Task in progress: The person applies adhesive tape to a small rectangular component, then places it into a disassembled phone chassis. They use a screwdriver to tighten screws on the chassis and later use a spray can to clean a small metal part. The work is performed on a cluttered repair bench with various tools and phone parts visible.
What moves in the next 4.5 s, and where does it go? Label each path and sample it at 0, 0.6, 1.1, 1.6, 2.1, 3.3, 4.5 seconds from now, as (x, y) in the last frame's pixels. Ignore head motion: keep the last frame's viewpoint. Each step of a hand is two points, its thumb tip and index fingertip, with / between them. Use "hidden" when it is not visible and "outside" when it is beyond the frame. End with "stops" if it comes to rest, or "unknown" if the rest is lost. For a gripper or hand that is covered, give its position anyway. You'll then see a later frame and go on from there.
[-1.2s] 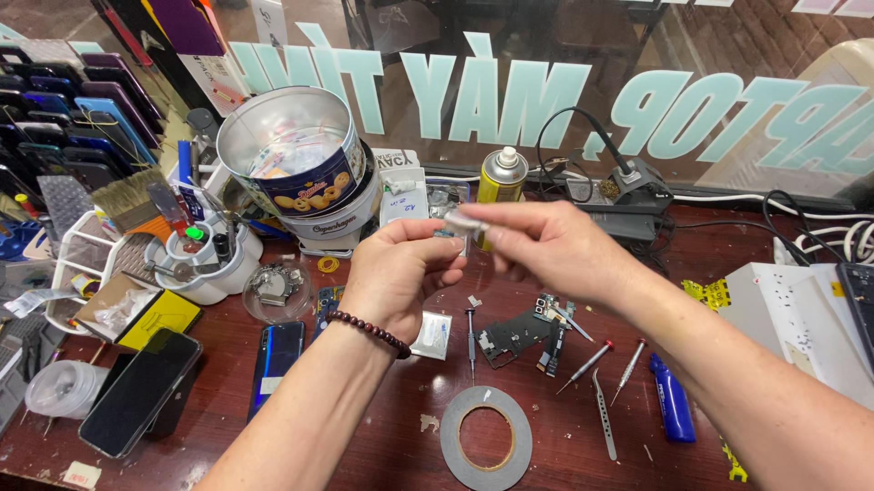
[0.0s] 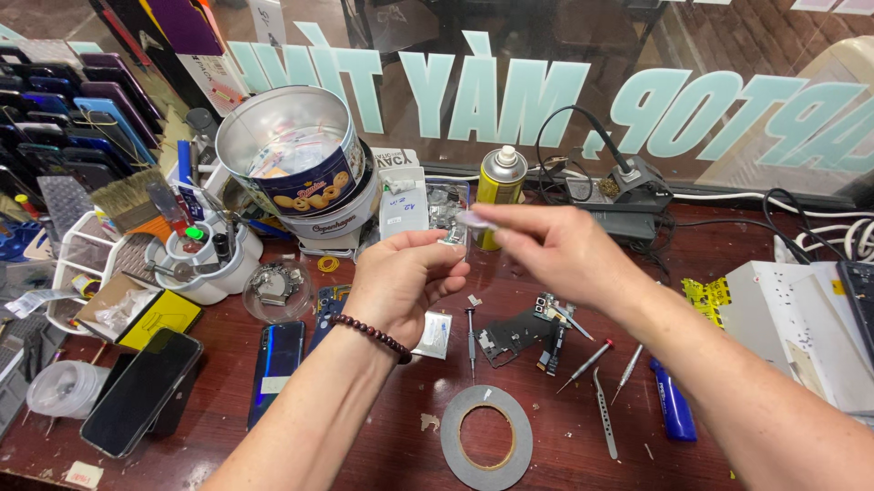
small metal phone part: (452, 239) (441, 238) (431, 239) (458, 237) (464, 240) (470, 239) (461, 236)
white and purple toothbrush: (474, 220) (528, 153) (503, 157) (504, 158) (479, 185) (494, 207) (519, 164)
left hand: (455, 249)/(445, 236) (445, 245)/(453, 245) (431, 250)/(443, 243) (459, 252)/(469, 247) (463, 251)/(470, 248) (470, 252)/(473, 244) (462, 249)/(468, 243)
right hand: (501, 237)/(477, 206) (540, 165)/(528, 151) (522, 166)/(507, 151) (534, 181)/(509, 154) (507, 206)/(481, 173) (514, 225)/(490, 190) (537, 185)/(519, 158)

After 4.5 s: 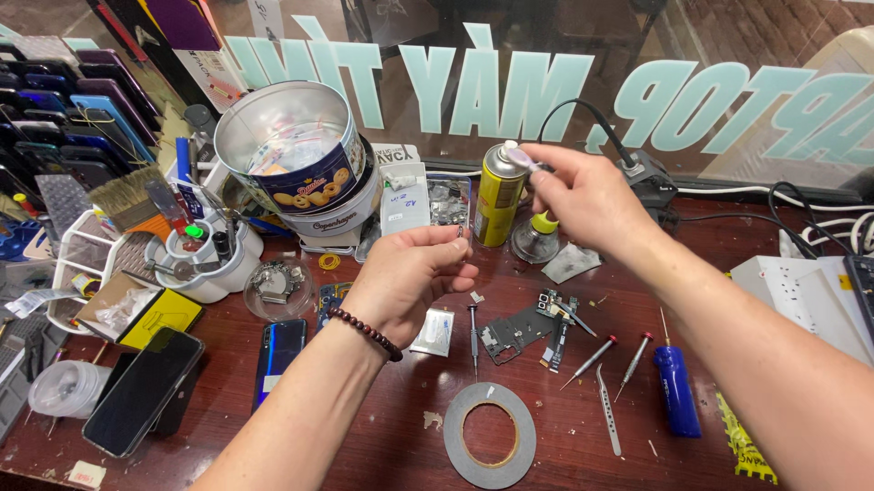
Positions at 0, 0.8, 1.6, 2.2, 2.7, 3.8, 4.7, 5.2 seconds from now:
white and purple toothbrush: (520, 158) (505, 154) (496, 181) (486, 203) (492, 184) (490, 210) (546, 152) (504, 150)
left hand: (463, 245)/(469, 239) (459, 233)/(465, 228) (469, 237)/(473, 226) (465, 233)/(472, 225) (466, 235)/(474, 227) (465, 242)/(471, 236) (455, 243)/(450, 224) (462, 237)/(461, 222)
right hand: (539, 180)/(520, 152) (518, 162)/(507, 147) (515, 198)/(486, 163) (512, 218)/(482, 186) (514, 205)/(487, 170) (514, 227)/(485, 196) (558, 165)/(549, 147) (518, 161)/(512, 153)

